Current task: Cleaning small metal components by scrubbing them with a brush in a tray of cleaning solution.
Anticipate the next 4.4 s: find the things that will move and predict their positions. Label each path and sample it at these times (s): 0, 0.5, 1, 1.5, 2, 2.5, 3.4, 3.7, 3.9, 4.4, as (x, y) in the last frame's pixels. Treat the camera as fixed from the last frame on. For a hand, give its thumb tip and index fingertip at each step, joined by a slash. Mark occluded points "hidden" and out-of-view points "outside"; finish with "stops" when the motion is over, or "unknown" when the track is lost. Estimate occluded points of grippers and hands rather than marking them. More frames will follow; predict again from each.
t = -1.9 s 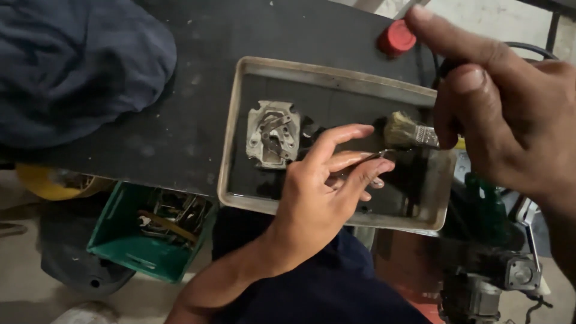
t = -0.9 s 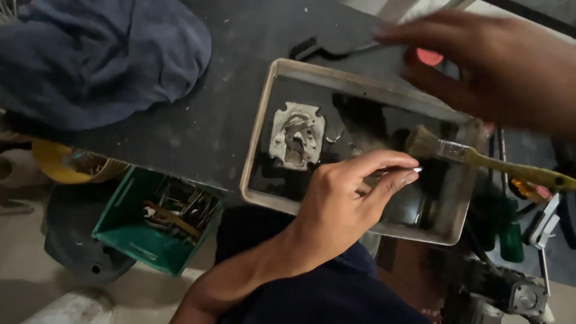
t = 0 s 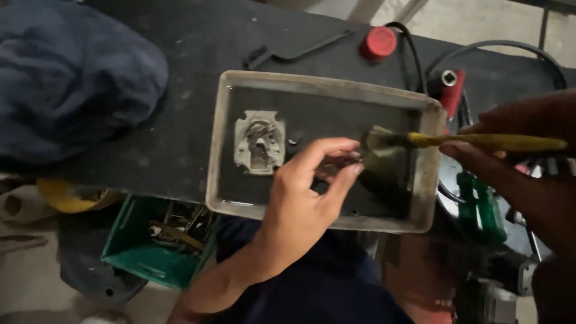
yellow-handled paintbrush: (459, 141) (467, 140) (487, 155) (496, 166) (501, 154) (500, 165) (501, 172) (478, 194) (491, 189) (487, 181)
U-shaped thin metal plate: (353, 157) (379, 153) (371, 148) (380, 150) (376, 152) (377, 151) (380, 148) (381, 145) (382, 146) (386, 145)
left hand: (356, 168)/(353, 147) (371, 167)/(370, 133) (366, 168)/(367, 142) (371, 166)/(372, 151) (370, 165)/(371, 154) (369, 167)/(369, 155) (371, 164)/(371, 156) (368, 163)/(370, 161) (367, 163)/(368, 165) (371, 168)/(365, 173)
right hand: (454, 147)/(481, 119) (410, 164)/(412, 143) (414, 150)/(432, 138) (416, 145)/(427, 139) (415, 142)/(423, 137) (410, 150)/(421, 150) (415, 147)/(426, 149) (404, 154)/(418, 160) (411, 150)/(430, 158) (408, 149)/(420, 151)

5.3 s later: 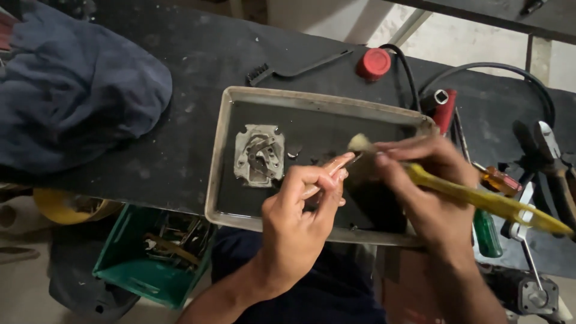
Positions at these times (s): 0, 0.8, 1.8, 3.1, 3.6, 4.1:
yellow-handled paintbrush: (450, 190) (453, 197) (434, 240) (427, 244) (413, 232) (422, 227)
U-shaped thin metal plate: (354, 158) (353, 158) (344, 144) (345, 160) (350, 152) (354, 154)
tiny grey scrap: hidden hidden hidden hidden (346, 164) (349, 176)
left hand: (342, 181)/(332, 189) (341, 180)/(328, 190) (325, 167)/(309, 168) (328, 169)/(318, 173) (322, 169)/(302, 169) (333, 170)/(312, 166)
right hand: (381, 161)/(393, 162) (381, 162)/(390, 161) (362, 197)/(378, 201) (362, 208)/(368, 199) (358, 185)/(361, 179) (356, 178)/(356, 166)

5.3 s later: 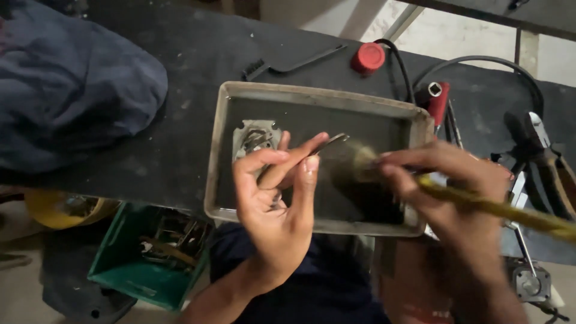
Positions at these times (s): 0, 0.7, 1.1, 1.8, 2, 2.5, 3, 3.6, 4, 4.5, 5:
yellow-handled paintbrush: (459, 197) (401, 94) (452, 103) (485, 243) (460, 232) (439, 173) (447, 167) (456, 226) (422, 235) (445, 212) (442, 217)
U-shaped thin metal plate: (333, 140) (379, 164) (370, 155) (348, 154) (346, 156) (351, 148) (358, 148) (344, 143) (351, 142) (339, 146) (347, 143)
left hand: (309, 166)/(286, 165) (358, 183)/(342, 183) (352, 173)/(333, 167) (329, 170)/(308, 163) (331, 172)/(310, 164) (329, 166)/(322, 145) (335, 180)/(344, 189) (325, 172)/(331, 179) (325, 171)/(328, 180) (328, 170)/(330, 178) (332, 173)/(334, 174)
right hand: (386, 170)/(384, 164) (397, 155)/(345, 78) (410, 147)/(378, 91) (404, 198)/(408, 185) (389, 182)/(387, 171) (363, 163)/(361, 164) (372, 159)/(364, 165) (403, 189)/(411, 169) (352, 202)/(357, 175) (363, 172)/(366, 155) (347, 172)/(352, 164)

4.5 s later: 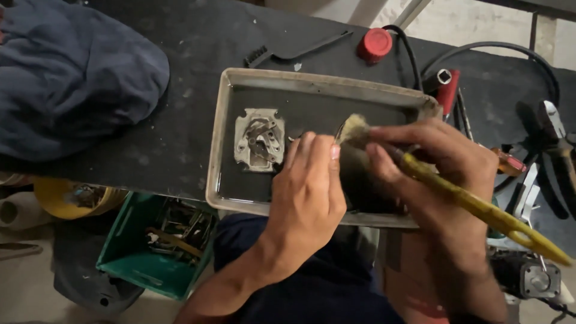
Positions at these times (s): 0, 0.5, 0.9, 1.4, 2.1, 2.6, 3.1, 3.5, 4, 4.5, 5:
yellow-handled paintbrush: (450, 191) (447, 197) (446, 202) (447, 193) (442, 190) (451, 185) (447, 180) (446, 179) (450, 175) (450, 181) (451, 159)
U-shaped thin metal plate: (343, 127) (351, 125) (354, 132) (351, 131) (346, 135) (349, 128) (352, 129) (338, 132) (346, 137) (352, 132) (345, 136)
left hand: (332, 152)/(334, 160) (335, 155)/(337, 156) (329, 170)/(335, 160) (326, 170)/(334, 157) (327, 167)/(334, 158) (328, 165)/(334, 155) (327, 166)/(332, 156) (328, 152)/(328, 164) (339, 160)/(339, 163) (327, 163)/(335, 162) (328, 162)/(334, 163)
right hand: (367, 152)/(370, 135) (351, 153)/(356, 145) (344, 157)/(347, 150) (346, 158)/(352, 149) (343, 149)/(354, 140) (349, 146)/(358, 134) (353, 145)/(365, 137) (354, 142)/(366, 130) (355, 142)/(366, 131) (342, 159)/(348, 150) (352, 147)/(358, 138)

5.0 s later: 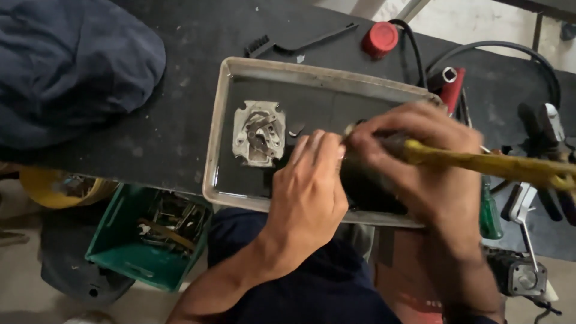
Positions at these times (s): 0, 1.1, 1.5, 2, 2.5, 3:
yellow-handled paintbrush: (459, 159) (457, 176) (457, 179) (509, 152) (496, 163) (483, 162)
left hand: (331, 159)/(337, 160) (327, 163)/(337, 156) (327, 162)/(336, 157) (325, 147)/(330, 161) stops
right hand: (357, 143)/(363, 134) (344, 158)/(354, 142) (342, 156)/(348, 150) (433, 118)/(439, 118) (416, 133)/(426, 126) (408, 131)/(419, 125)

